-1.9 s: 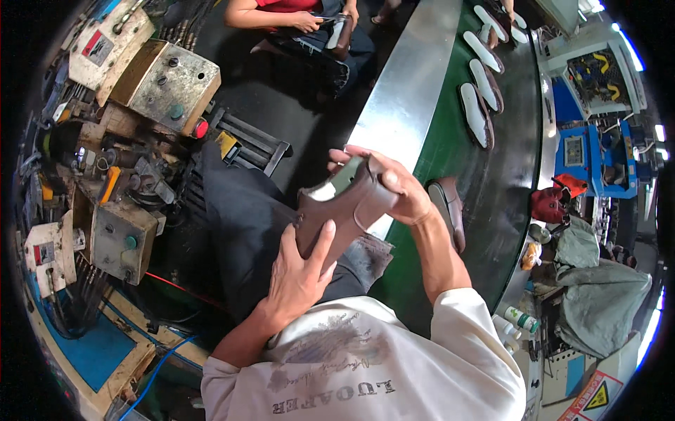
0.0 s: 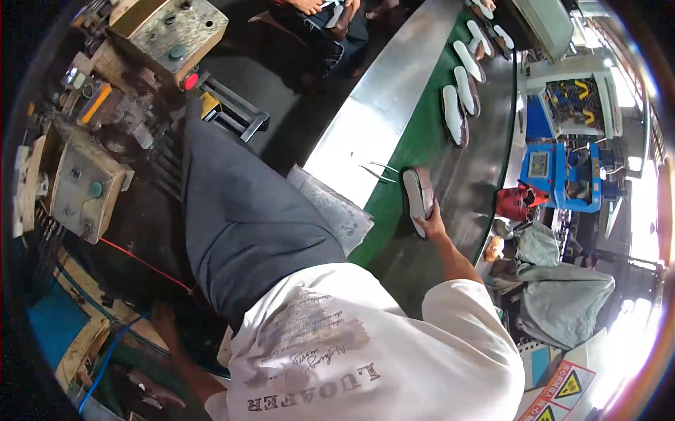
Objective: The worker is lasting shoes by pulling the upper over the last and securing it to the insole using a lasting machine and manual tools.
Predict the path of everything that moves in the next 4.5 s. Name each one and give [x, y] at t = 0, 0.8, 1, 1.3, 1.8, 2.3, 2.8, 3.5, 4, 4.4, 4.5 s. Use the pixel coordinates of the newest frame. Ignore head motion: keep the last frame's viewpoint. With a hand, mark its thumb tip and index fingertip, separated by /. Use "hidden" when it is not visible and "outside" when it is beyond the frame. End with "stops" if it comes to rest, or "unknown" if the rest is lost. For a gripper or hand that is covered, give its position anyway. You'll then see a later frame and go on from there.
brown leather shoe on last with white insole: [419, 200] [261, 146] [232, 182] [212, 219] [211, 217] [222, 212] [246, 200] [234, 180] [227, 180] [211, 153] [172, 122]
left hand: [158, 304]/[155, 301] [246, 185]/[247, 167] [221, 215]/[214, 187] [183, 180]/[180, 149] [190, 180]/[182, 155] [199, 182]/[196, 150] [212, 171]/[210, 148] [238, 215]/[227, 184] [183, 148]/[181, 143] [155, 168]/[163, 160] [157, 177]/[162, 171]
right hand: [413, 213]/[434, 197] [292, 148]/[279, 134] [265, 180]/[251, 163] [227, 221]/[226, 164] [202, 206]/[197, 149] [215, 204]/[199, 141] [228, 166]/[223, 137] [264, 246]/[236, 203] [267, 234]/[238, 216] [256, 220]/[224, 196] [221, 196]/[183, 165]

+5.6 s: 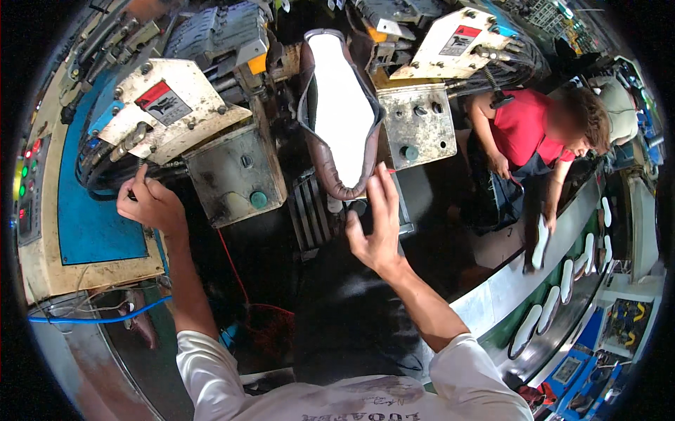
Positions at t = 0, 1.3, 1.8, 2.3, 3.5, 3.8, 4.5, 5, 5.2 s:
brown leather shoe on last with white insole: [340, 111] [336, 99] [309, 31] [303, 11] [303, 30] stops
brown leather shoe on last with white insole: [525, 330] hidden hidden hidden [499, 352] [534, 351] [400, 353] [401, 340] [401, 328]
left hand: [145, 178]/[143, 164] [149, 171]/[150, 162] [146, 180]/[146, 169] [144, 180]/[145, 171] [210, 207]/[209, 183] [486, 325]/[484, 288] [391, 304]/[398, 275] [403, 303]/[392, 264] [392, 282]/[378, 253]
right hand: [349, 206]/[369, 165] [323, 170]/[316, 127] [295, 80]/[293, 47] [284, 55]/[287, 39] [505, 332]/[509, 333] [540, 361]/[542, 352] [392, 322]/[420, 275] [406, 302]/[417, 272] [381, 343]/[400, 309]

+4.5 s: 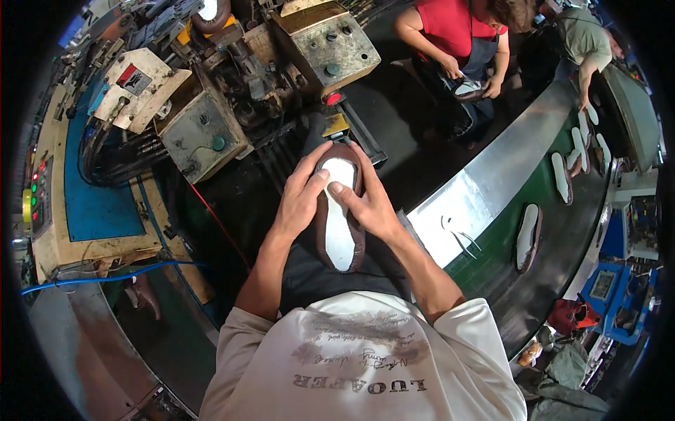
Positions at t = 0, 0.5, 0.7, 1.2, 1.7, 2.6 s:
brown leather shoe on last with white insole: [211, 11] [211, 11] [211, 11] [211, 11] [211, 11] [219, 46]
brown leather shoe on last with white insole: [340, 208] [350, 211] [344, 194] [340, 195] [340, 194] [298, 51]
left hand: [326, 173]/[330, 149] [349, 179]/[335, 154] [336, 167]/[324, 153] [309, 150]/[310, 148] [309, 157]/[312, 152] [206, 58]/[213, 45]
right hand: [333, 191]/[355, 145] [352, 178]/[364, 157] [345, 233]/[347, 184] [360, 251]/[336, 231] [362, 249]/[339, 228] [321, 113]/[296, 72]

